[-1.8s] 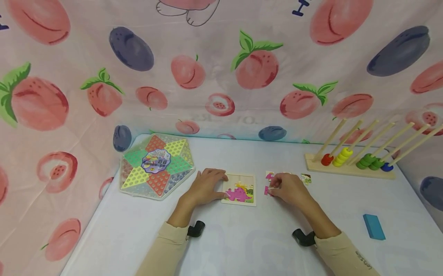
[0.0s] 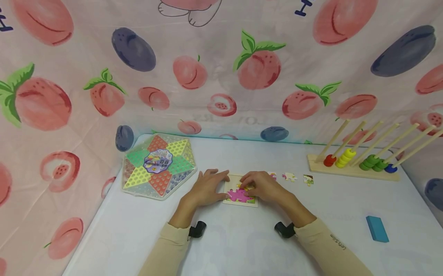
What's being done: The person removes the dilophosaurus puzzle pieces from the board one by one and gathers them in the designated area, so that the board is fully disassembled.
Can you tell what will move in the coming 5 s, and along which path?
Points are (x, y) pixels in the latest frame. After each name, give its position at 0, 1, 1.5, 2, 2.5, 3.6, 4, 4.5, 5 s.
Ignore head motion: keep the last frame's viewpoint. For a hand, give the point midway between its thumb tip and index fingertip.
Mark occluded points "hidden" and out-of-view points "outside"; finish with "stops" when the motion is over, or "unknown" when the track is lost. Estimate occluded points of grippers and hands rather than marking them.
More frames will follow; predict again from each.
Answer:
pink and yellow center puzzle piece: (241, 188) (242, 189) (244, 188) (247, 188) (276, 178) (291, 190) stops
right hand: (242, 192) (242, 192) (242, 192) (246, 188) (271, 182) (291, 193) stops

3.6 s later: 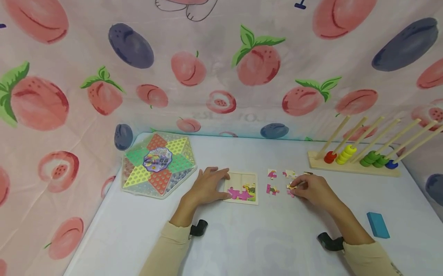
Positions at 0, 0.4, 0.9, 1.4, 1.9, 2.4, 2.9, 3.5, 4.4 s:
right hand: (292, 190) (291, 191) (294, 190) (292, 190) (279, 180) (252, 187) (247, 194) stops

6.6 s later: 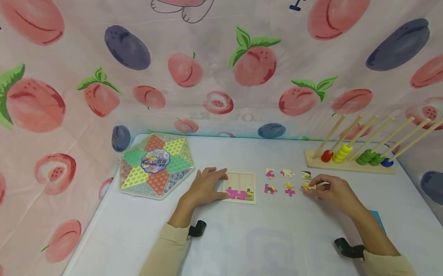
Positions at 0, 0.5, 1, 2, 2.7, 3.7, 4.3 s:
right hand: (309, 190) (308, 191) (308, 191) (302, 184) (248, 181) (232, 193) (232, 196)

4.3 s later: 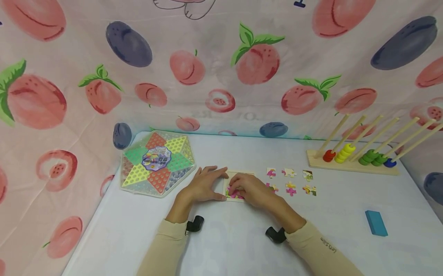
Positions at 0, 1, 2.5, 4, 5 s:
pink corner puzzle piece with green trim: (232, 192) (234, 191) (271, 209) stops
right hand: (233, 195) (234, 195) (270, 207) (270, 208) (244, 193)

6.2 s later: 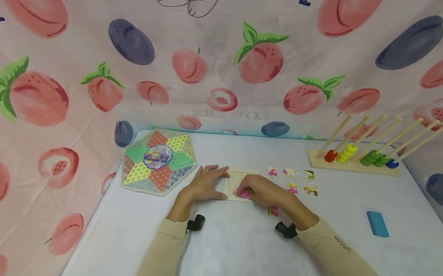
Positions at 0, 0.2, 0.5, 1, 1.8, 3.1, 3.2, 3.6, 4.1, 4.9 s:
mostly pink edge puzzle piece: (243, 194) (243, 194) (243, 193) (250, 188) (283, 193) (293, 208) stops
right hand: (242, 196) (243, 196) (243, 196) (251, 188) (282, 196) (293, 209) (293, 209) (295, 209) (291, 204) (255, 189)

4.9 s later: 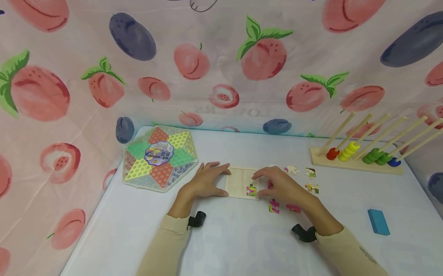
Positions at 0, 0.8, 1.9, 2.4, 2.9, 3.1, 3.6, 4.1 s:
green and pink corner puzzle piece: (252, 191) (252, 191) (252, 191) (254, 187) (288, 178) (306, 180) (319, 201) (316, 209)
right hand: (256, 187) (253, 193) (252, 193) (254, 190) (286, 180) (301, 183) (317, 201) (314, 208)

